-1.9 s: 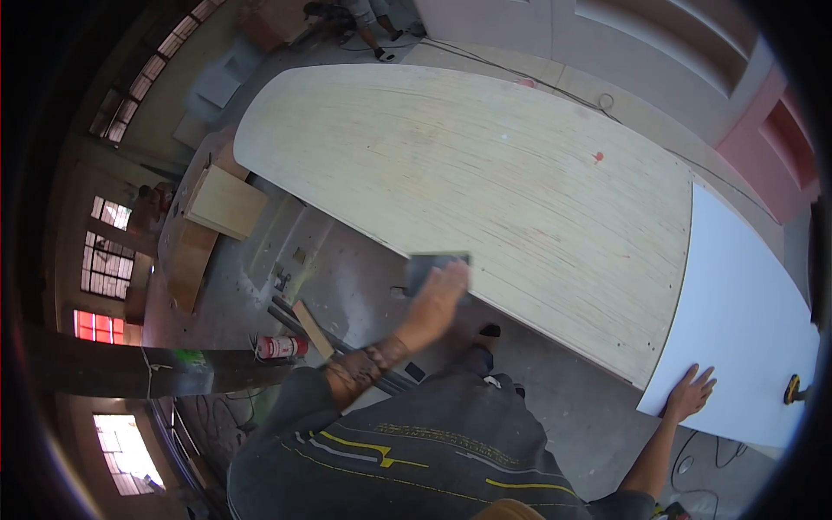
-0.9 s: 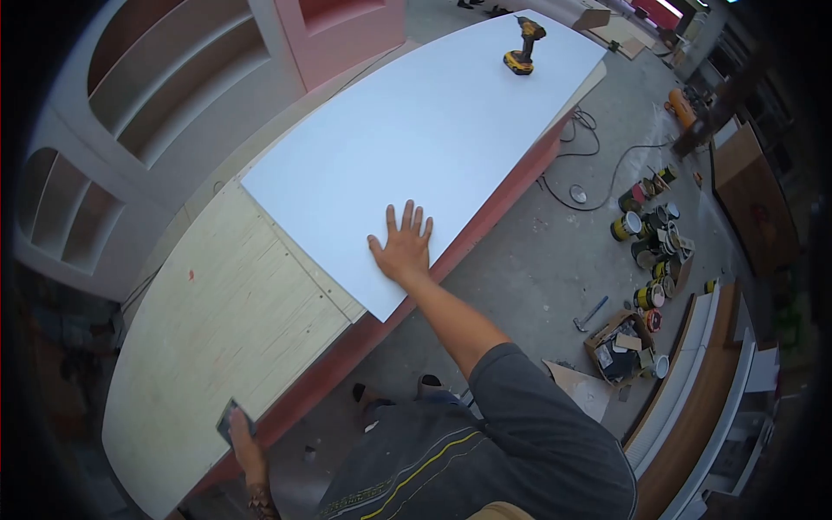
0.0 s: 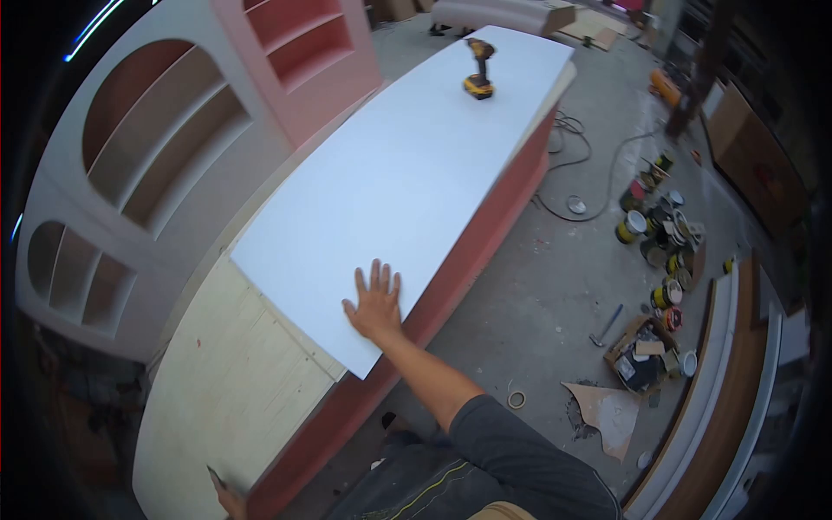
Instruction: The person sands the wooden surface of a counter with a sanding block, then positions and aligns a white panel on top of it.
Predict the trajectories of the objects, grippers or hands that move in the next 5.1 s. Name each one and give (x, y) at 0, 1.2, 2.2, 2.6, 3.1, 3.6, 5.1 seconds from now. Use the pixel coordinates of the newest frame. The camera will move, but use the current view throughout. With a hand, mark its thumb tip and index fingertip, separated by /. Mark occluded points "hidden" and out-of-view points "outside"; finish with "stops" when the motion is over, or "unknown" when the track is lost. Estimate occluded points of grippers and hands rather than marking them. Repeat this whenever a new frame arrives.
dark sanding block: (217, 480) (208, 269) (220, 297) (293, 375) (248, 446) (226, 498) (229, 331)
left hand: (229, 472)/(212, 454) (222, 268)/(220, 254) (237, 299)/(232, 280) (313, 384)/(302, 357) (271, 440)/(249, 426) (235, 484)/(224, 482) (242, 340)/(237, 318)

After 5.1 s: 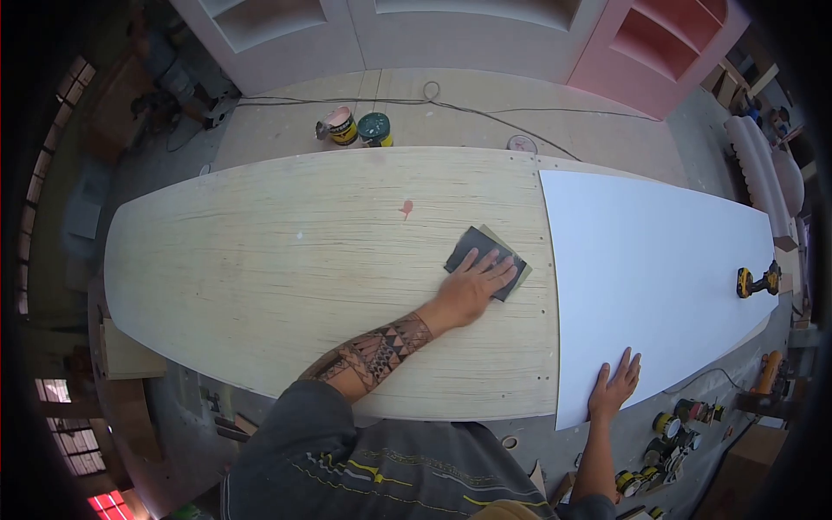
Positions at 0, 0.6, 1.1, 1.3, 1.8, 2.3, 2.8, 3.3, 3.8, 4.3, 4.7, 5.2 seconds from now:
dark sanding block: (487, 263) (502, 220) (496, 300) (298, 260) (465, 373) (235, 453) (307, 335) (348, 335) stops
left hand: (480, 276)/(502, 253) (500, 239)/(520, 219) (486, 313)/(511, 286) (317, 276)/(313, 250) (462, 398)/(480, 370) (245, 446)/(229, 442) (318, 346)/(295, 323) (472, 375)/(475, 346) (559, 414)/(560, 405) (640, 394)/(637, 386) (652, 391)/(650, 383) (643, 395)/(640, 388)
right hand: (608, 368)/(631, 351) (606, 368)/(632, 352) (608, 367)/(632, 352) (607, 365)/(631, 351) (606, 365)/(630, 351) (606, 366)/(633, 353) (611, 370)/(630, 358) (631, 419)/(637, 414) (680, 396)/(677, 391) (764, 319)/(768, 322) (771, 280)/(778, 284) (769, 299)/(773, 302)

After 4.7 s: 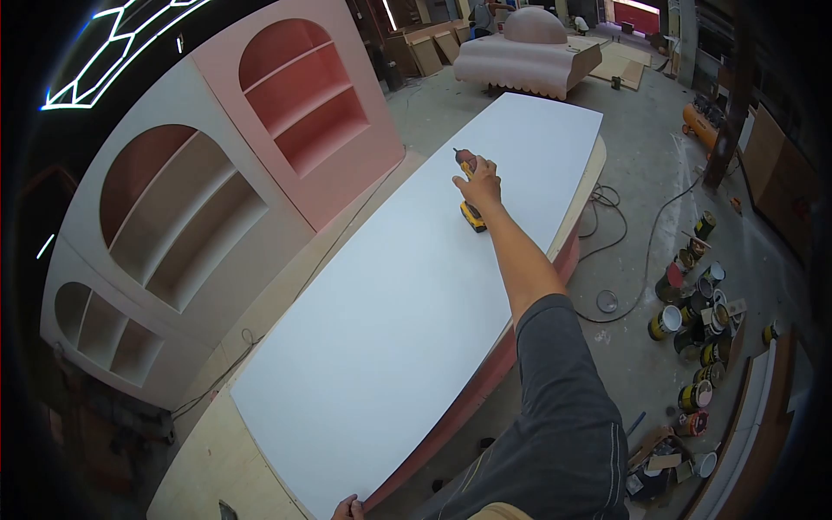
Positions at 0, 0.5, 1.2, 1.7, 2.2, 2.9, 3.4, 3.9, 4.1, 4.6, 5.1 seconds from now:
large white panel: (422, 283) (422, 283) (422, 283) (422, 283) (428, 306) (421, 313) (419, 317) (420, 328) (419, 310) (406, 318) (400, 316)
yellow and red cordless drill: (472, 188) (480, 197) (244, 440) (217, 512) (226, 517) stops
left hand: (355, 471)/(354, 465) (339, 482)/(338, 476) (277, 447)/(238, 432) (229, 510)/(218, 508) (234, 510)/(226, 508) outside/(311, 508) (308, 508)/(288, 493) (307, 511)/(290, 495) (309, 508)/(291, 496) (311, 515)/(293, 503) (310, 517)/(296, 506)
right hand: (456, 181)/(481, 158) (477, 194)/(495, 179) (250, 459)/(238, 424) (312, 495)/(325, 488) (445, 394)/(461, 392) (454, 384)/(460, 389) (441, 376)/(444, 386) (447, 390)/(451, 402) (458, 376)/(464, 386) (451, 386)/(460, 393) (447, 390)/(457, 398)

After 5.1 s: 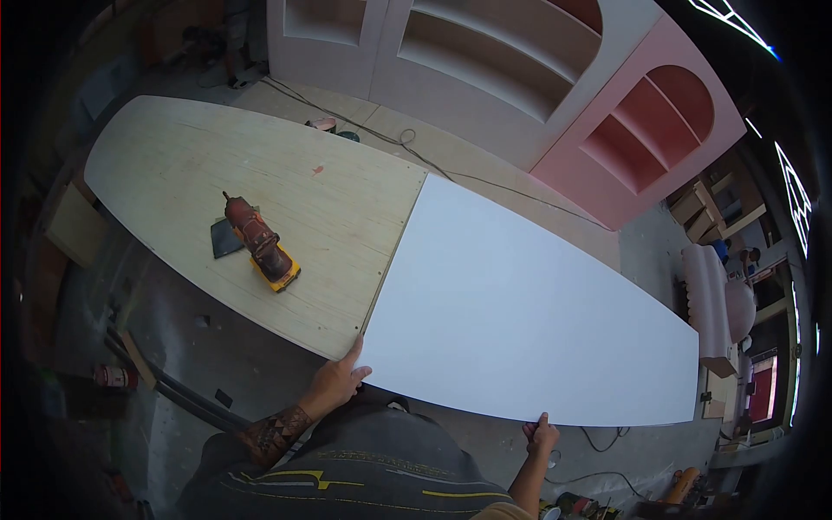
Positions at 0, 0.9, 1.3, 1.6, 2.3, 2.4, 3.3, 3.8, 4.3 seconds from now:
large white panel: (539, 318) (526, 314) stops
left hand: (369, 370)/(358, 339) (354, 380)/(360, 336) stops

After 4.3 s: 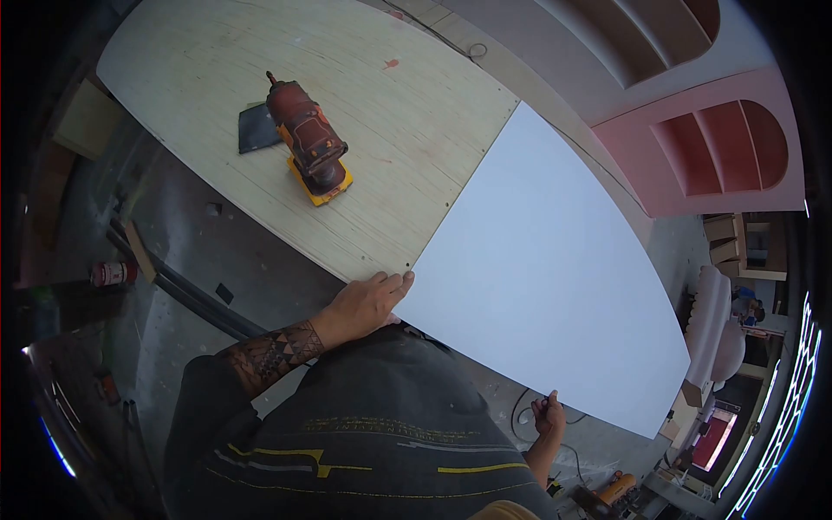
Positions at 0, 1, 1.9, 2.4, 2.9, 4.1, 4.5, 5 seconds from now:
large white panel: (556, 273) (585, 303) (545, 275) (545, 279) (554, 289) (534, 264) (514, 266) (518, 266)
left hand: (393, 323)/(408, 279) (390, 319)/(415, 278) (401, 312)/(399, 323) (401, 313)/(393, 318) (400, 312)/(395, 319) (399, 313)/(395, 324) stops
right hand: (556, 389)/(546, 396) (552, 386)/(543, 389) (560, 385)/(550, 390) (558, 385)/(549, 394) (562, 202)/(574, 194) (518, 115)/(533, 107) stops

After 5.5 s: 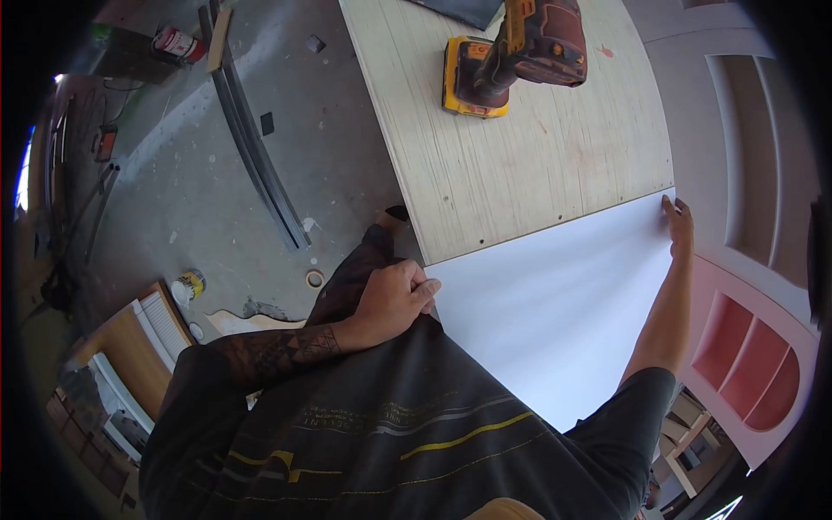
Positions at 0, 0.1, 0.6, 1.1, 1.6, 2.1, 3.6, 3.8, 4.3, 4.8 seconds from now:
large white panel: (569, 325) (569, 325) (576, 327) (570, 324) (571, 334) (570, 335) (566, 368) (570, 374) (585, 385) (597, 391)
left hand: (437, 282)/(422, 293) (436, 283)/(421, 293) (437, 285)/(419, 292) (436, 284)/(420, 290) (437, 284)/(424, 291) (438, 283)/(424, 291) (438, 285)/(422, 291) (439, 286)/(423, 287) (441, 287)/(424, 288) (673, 224)/(685, 202)
right hand: (663, 195)/(676, 199) (664, 195)/(676, 199) (664, 195)/(675, 198) (663, 196)/(675, 199) (662, 195)/(675, 200) (662, 196)/(675, 200) (527, 309)/(565, 288) (525, 308)/(563, 289) (527, 308)/(567, 290) (520, 312)/(561, 288)

